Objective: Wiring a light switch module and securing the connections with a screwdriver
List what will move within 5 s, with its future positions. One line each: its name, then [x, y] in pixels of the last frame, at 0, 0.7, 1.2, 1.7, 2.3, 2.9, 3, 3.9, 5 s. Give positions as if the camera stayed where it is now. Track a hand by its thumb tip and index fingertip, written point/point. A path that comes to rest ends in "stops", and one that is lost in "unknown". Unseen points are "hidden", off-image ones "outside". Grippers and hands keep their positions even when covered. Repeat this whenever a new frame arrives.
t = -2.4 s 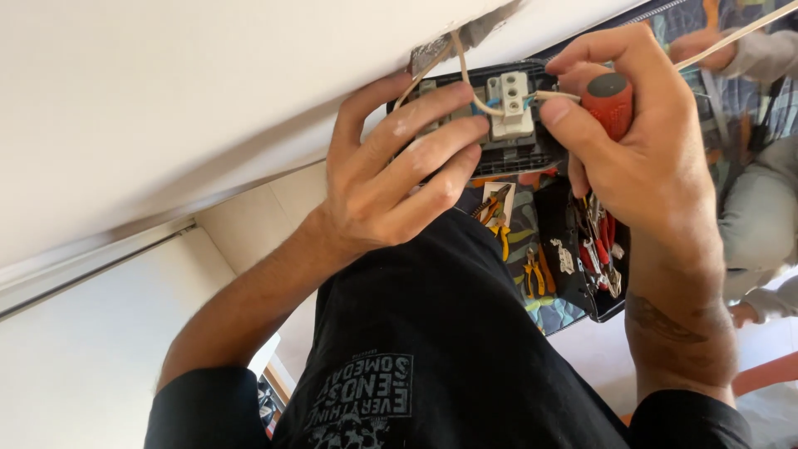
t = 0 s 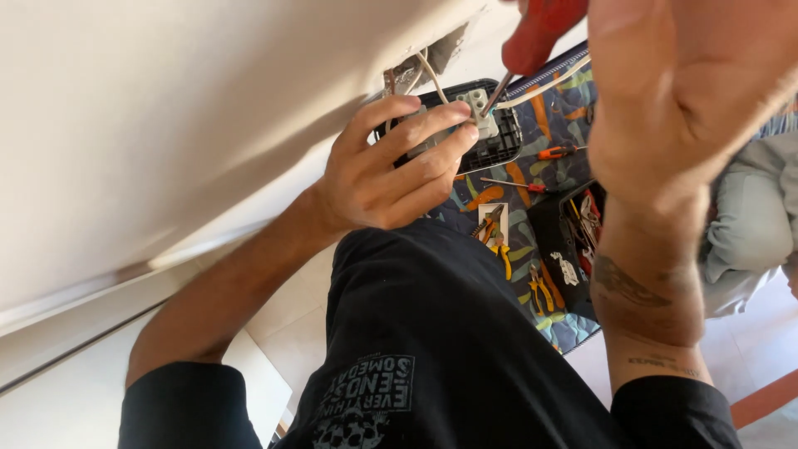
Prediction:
black light switch plate with white modules: [459, 128] [477, 125] [474, 126] [466, 129] [463, 107] [465, 110] [466, 111] [459, 108] [443, 129]
large red-handled screwdriver: [539, 35] [585, 45] [562, 36] [618, 97] [546, 112] [531, 109] [529, 109] [534, 112] [534, 127]
short white wire with stripped end: [411, 82] [411, 82] [411, 82] hidden hidden hidden hidden hidden [384, 117]
left hand: [449, 144]/[430, 169] [466, 142]/[461, 155] [462, 147]/[457, 155] [450, 148]/[444, 157] [437, 115]/[438, 90] [426, 125]/[424, 126] [423, 129]/[424, 127] [429, 138]/[423, 128] [348, 144]/[346, 153]
right hand: outside [603, 9]/outside [618, 4]/outside [575, 86]/[589, 64] [498, 120]/[506, 74] [498, 119]/[498, 67] [496, 121]/[497, 68] [504, 115]/[502, 73] [500, 131]/[507, 96]

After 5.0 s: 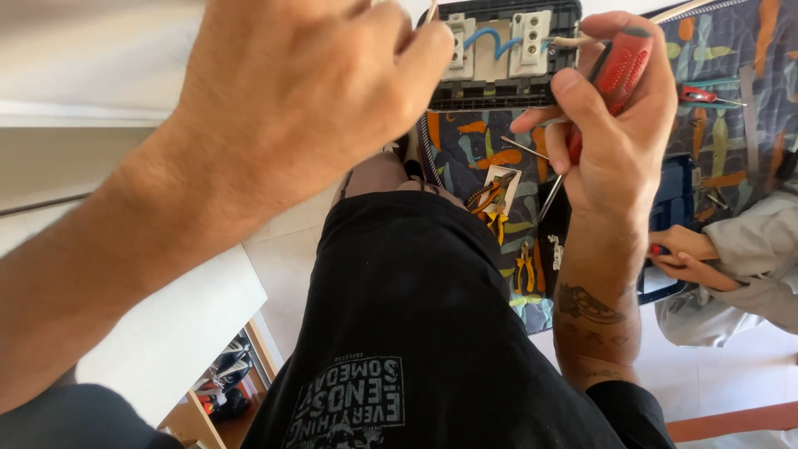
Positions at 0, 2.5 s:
black light switch plate with white modules: [499, 55] [470, 24]
large red-handled screwdriver: [616, 77] [666, 21]
short white wire with stripped end: [431, 12] outside
left hand: [378, 30]/[372, 43] [503, 80]/[486, 31]
right hand: [571, 72]/[596, 28] [740, 40]/[726, 9]

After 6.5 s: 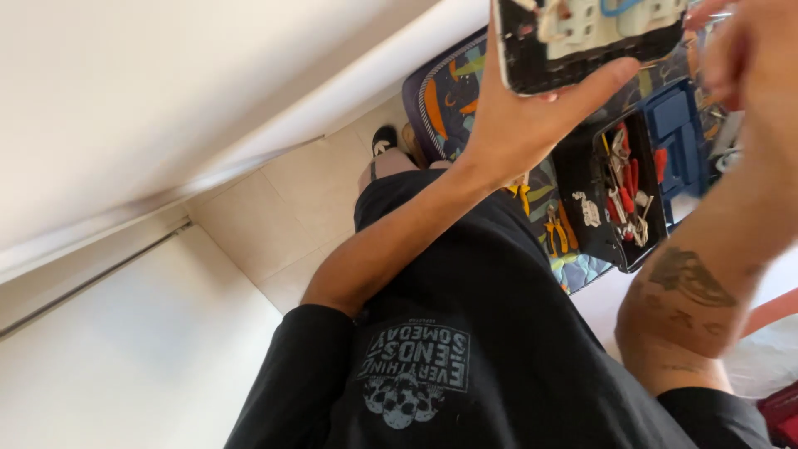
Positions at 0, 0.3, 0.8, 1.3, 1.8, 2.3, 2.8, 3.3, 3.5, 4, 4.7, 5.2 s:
black light switch plate with white modules: [591, 27] [578, 3] outside outside outside outside outside outside outside outside outside outside
large red-handled screwdriver: hidden [742, 10] [708, 43] [722, 43] [703, 56] [690, 75] [668, 84] [663, 75] [670, 68] [685, 50] [693, 41] [704, 22]
left hand: [617, 77]/[586, 9] [599, 64]/[589, 20] [601, 52]/outside [581, 126]/[539, 132] [657, 10]/outside [649, 5]/[633, 11] [619, 58]/[605, 40] [643, 23]/[622, 7] [587, 37]/[574, 2] outside outside outside

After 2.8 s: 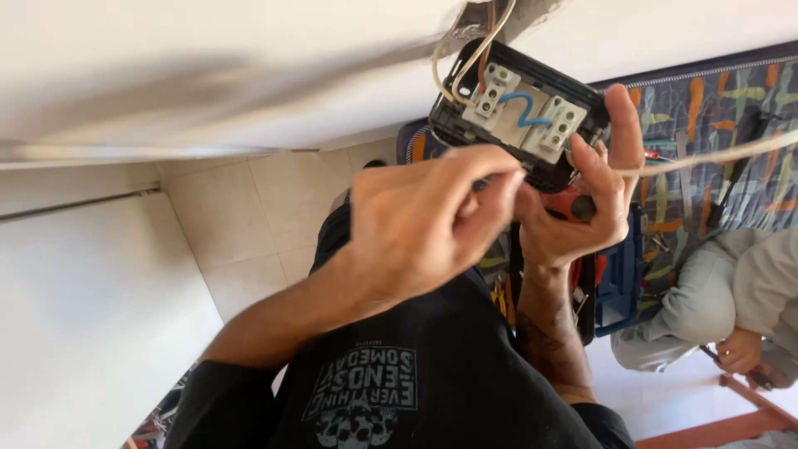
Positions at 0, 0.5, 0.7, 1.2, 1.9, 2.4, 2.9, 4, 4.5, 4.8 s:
black light switch plate with white modules: [521, 115] [524, 103] [523, 109] [520, 112] [528, 112] [538, 113] [581, 141] hidden hidden hidden
large red-handled screwdriver: [570, 206] [572, 197] [577, 194] [586, 185] [591, 180] [598, 169] [599, 157] [599, 159] [601, 155] [594, 155]
short white wire with stripped end: [435, 62] [435, 62] [435, 62] [441, 44] [452, 13] [485, 9] hidden hidden hidden hidden
left hand: [523, 176]/[515, 160] [552, 155]/[537, 139] [505, 153]/[495, 126] [447, 88]/[441, 81] [467, 107]/[477, 91] [470, 100]/[500, 85] [556, 121]/[534, 102] [563, 108]/[529, 98] [529, 89]/[506, 72] unknown
right hand: [538, 162]/[578, 131] [520, 144]/[574, 126] [518, 163]/[578, 126] [526, 170]/[579, 112] [535, 172]/[578, 111] [557, 173]/[576, 107] [569, 166]/[560, 125] [572, 166]/[561, 121] [570, 164]/[570, 110] [570, 166]/[576, 99]

